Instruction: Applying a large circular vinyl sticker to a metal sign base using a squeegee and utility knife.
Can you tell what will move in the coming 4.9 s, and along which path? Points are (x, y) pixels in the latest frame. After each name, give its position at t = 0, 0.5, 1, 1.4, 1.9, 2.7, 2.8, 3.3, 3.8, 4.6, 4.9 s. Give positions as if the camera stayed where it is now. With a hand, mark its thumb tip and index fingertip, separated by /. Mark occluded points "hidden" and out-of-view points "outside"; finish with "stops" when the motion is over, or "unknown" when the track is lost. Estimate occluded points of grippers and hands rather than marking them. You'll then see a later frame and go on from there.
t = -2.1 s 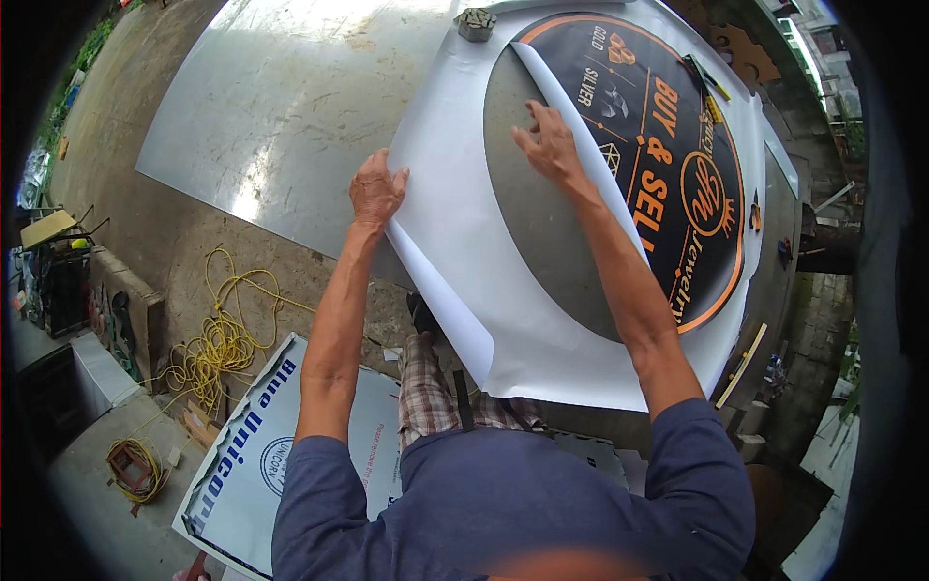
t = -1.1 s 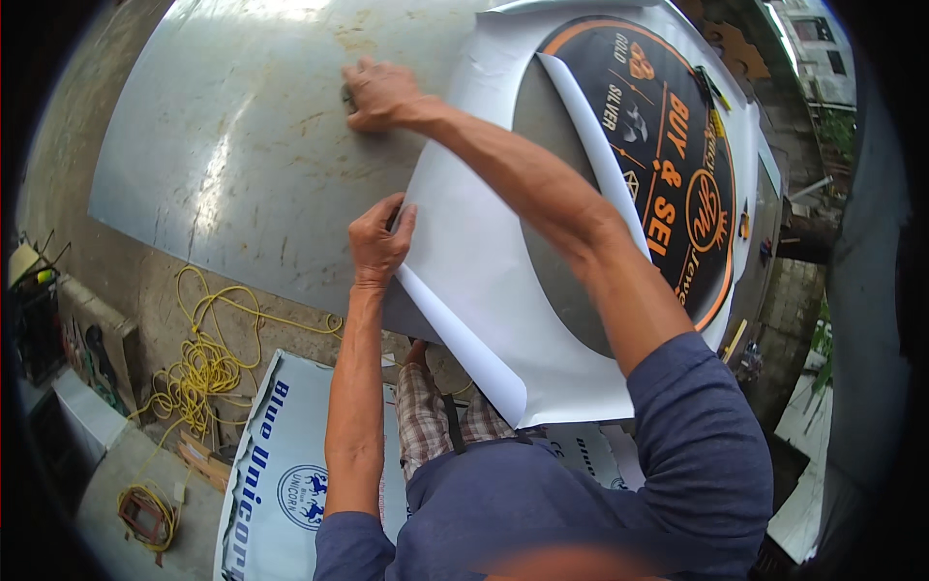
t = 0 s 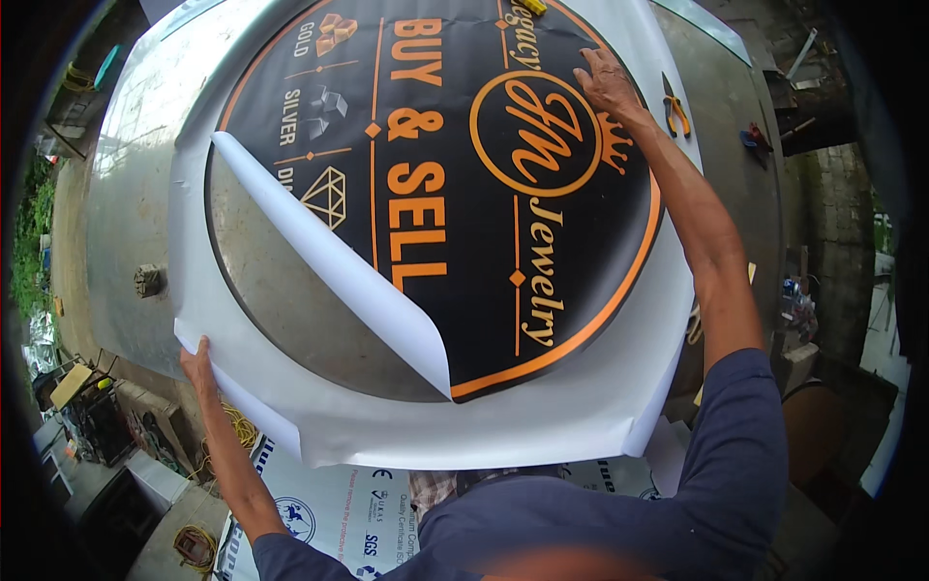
large white vinyl sheet with round black and orange logo: (414, 128) (421, 137) (381, 155) (367, 152) (413, 129) (375, 160) (375, 181) (348, 235) (326, 228) (296, 218) (303, 190)
black hand riveter with yellow grips: (531, 6) outside (638, 71) (702, 113) (642, 174) stops
orange-handled pliers: (674, 109) (674, 109) (674, 109) (705, 133) (726, 149) stops
left hand: (202, 338)/(192, 334) (210, 337)/(196, 335) (203, 343)/(189, 340) (198, 345)/(185, 343) (207, 333)/(196, 330) (263, 397)/(260, 392) (280, 412)/(277, 407) (385, 449)/(393, 443) (249, 384)/(215, 380) (239, 379)/(234, 376) (275, 393)/(272, 389)
right hand: (573, 68)/(580, 47) outside (633, 123)/(642, 119) (688, 150)/(699, 147) (686, 250)/(704, 246) (764, 216)/(763, 204) (761, 186)/(759, 174) (607, 161)/(604, 125) (545, 420)/(579, 410) (583, 374)/(605, 360) (637, 311)/(660, 300)

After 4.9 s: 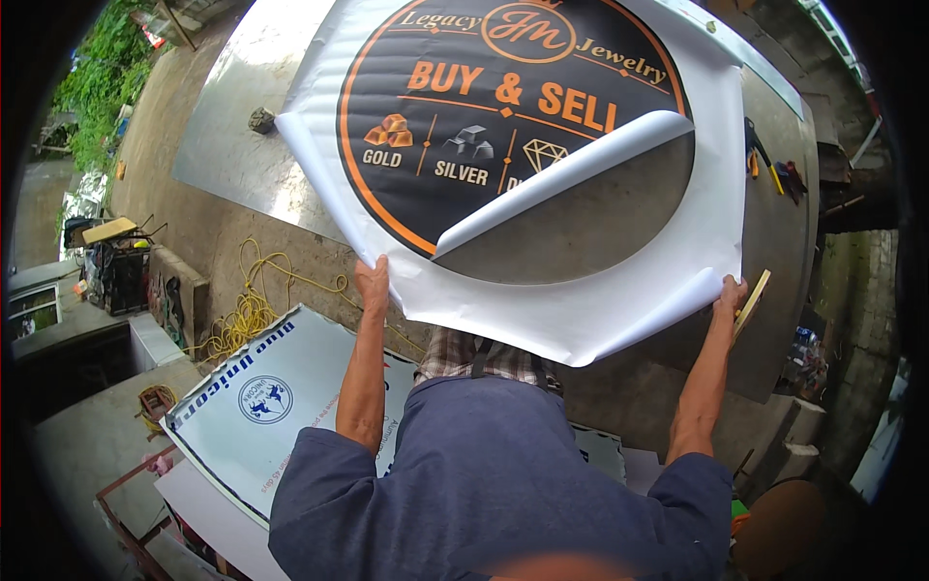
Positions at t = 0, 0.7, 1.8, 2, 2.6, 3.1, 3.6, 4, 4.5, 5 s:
large white vinyl sheet with round black and orange logo: (508, 90) (505, 86) (495, 106) (492, 129) (515, 91) (520, 102) (541, 117) stops
left hand: (387, 252)/(382, 250) (316, 147)/(286, 143) (311, 166)/(306, 156) (316, 160)/(310, 148) (324, 173)/(315, 159) (349, 125)/(346, 105) (455, 44)/(455, 28) (490, 28)/(488, 11) (497, 30)/(497, 7) (486, 36)/(482, 12)
right hand: (734, 283)/(749, 284) (458, 264)/(460, 241) (489, 281)/(495, 258) (492, 285)/(493, 260) (499, 252)/(515, 245) (492, 227)/(539, 211) (490, 241)/(539, 223) (485, 239)/(534, 225) unknown

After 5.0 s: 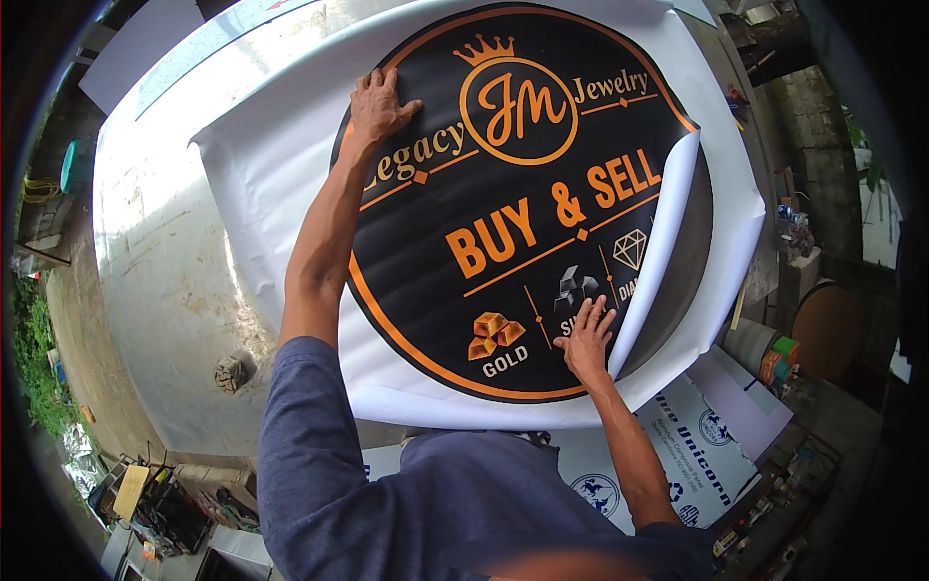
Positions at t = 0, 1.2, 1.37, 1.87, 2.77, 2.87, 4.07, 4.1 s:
small round gray-green weight: (231, 375) (231, 375) (231, 375) (231, 375) (231, 375) (231, 375) (303, 134) (310, 120)
left hand: (419, 103)/(391, 69) (315, 31)/(307, 21) (314, 35)/(309, 24) (390, 76)/(380, 50) (361, 117)/(357, 98) (347, 160)/(343, 140) (321, 147)/(307, 115) (328, 133)/(316, 101)
right hand: (555, 339)/(589, 303) (398, 119)/(399, 89) (399, 119)/(400, 90) (402, 123)/(404, 93) (407, 123)/(407, 93) (402, 128)/(404, 97) (431, 235)/(435, 190) (430, 236)/(435, 191)

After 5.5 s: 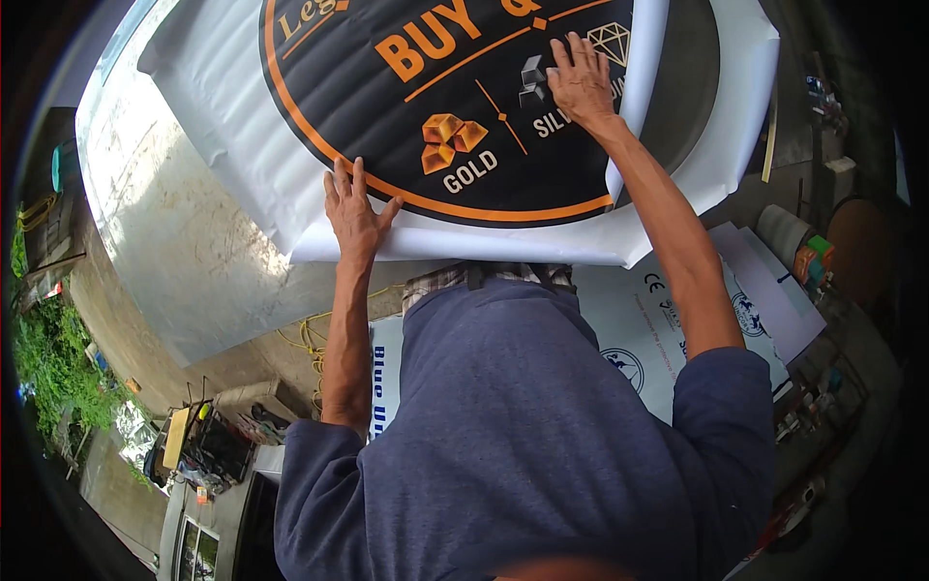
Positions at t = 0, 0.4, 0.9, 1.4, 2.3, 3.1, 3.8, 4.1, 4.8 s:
yellow and black utility knife: hidden hidden hidden (752, 103) (732, 147) (439, 120) (378, 119) (300, 82) (286, 71)
left hand: (395, 199)/(360, 158) (440, 236)/(412, 197) (480, 223)/(430, 179) (481, 223)/(429, 183) (358, 138)/(314, 109) (348, 136)/(304, 97) (301, 89)/(282, 49) (288, 96)/(267, 56) (277, 94)/(265, 58)
right hand: (547, 68)/(550, 38) (611, 116)/(606, 97) (732, 110)/(740, 100) (739, 111)/(745, 112) (736, 172)/(729, 150) (439, 137)/(445, 126) (373, 142)/(383, 126) (292, 95)/(308, 92) (280, 86)/(295, 88)

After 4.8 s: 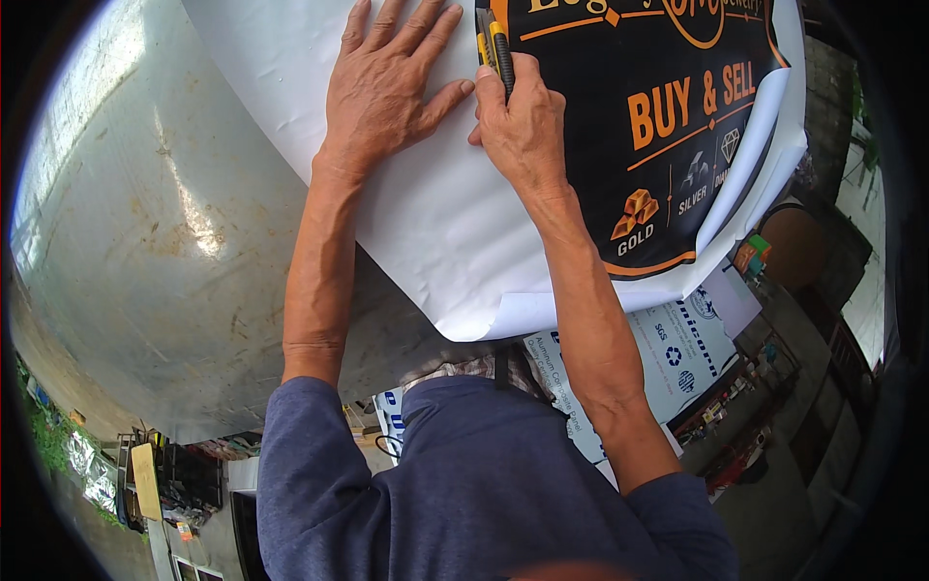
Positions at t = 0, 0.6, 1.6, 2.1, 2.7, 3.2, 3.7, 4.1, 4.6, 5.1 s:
yellow and black utility knife: (495, 51) (496, 59) (498, 44) (499, 43) (499, 47) (499, 54) (499, 59) (499, 62) (500, 71) (504, 71)
right hand: (482, 73)/(495, 83) (479, 76)/(493, 85) (483, 71)/(504, 81) (485, 72)/(508, 80) (484, 78)/(509, 85) (484, 84)/(507, 91) (483, 91)/(506, 97) (484, 95)/(505, 103) (487, 102)/(506, 110) (491, 102)/(511, 108)

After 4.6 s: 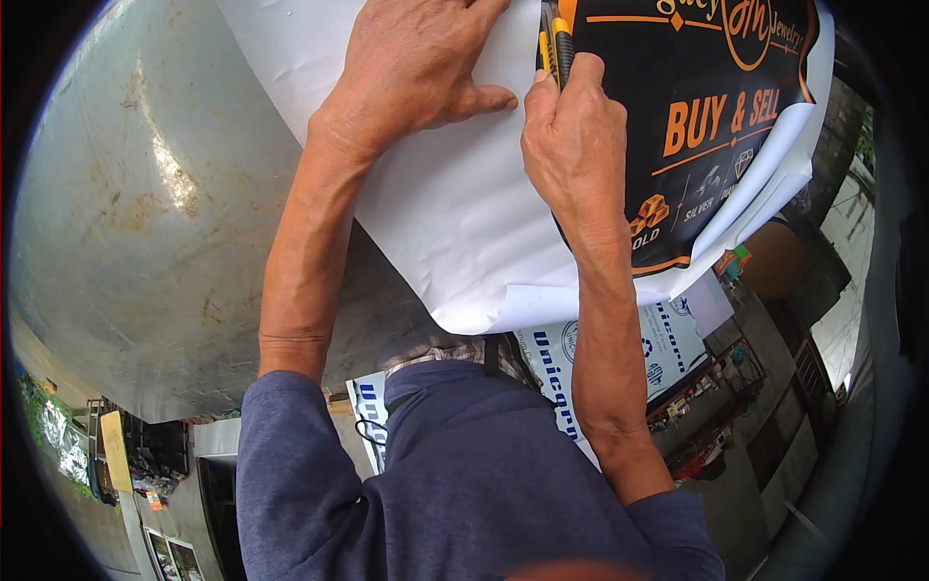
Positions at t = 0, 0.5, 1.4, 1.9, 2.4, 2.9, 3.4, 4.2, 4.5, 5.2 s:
yellow and black utility knife: (557, 46) (561, 47) (556, 55) (555, 59) (555, 64) (553, 69) (552, 78) (552, 90) stops
left hand: (500, 82)/outside (506, 88)/(523, 1) unknown
right hand: (536, 77)/(554, 91) (541, 79)/(559, 90) (534, 85)/(554, 96) (535, 91)/(555, 100) (536, 96)/(554, 105) (534, 102)/(553, 111) (531, 111)/(553, 119) (531, 124)/(552, 130) stops

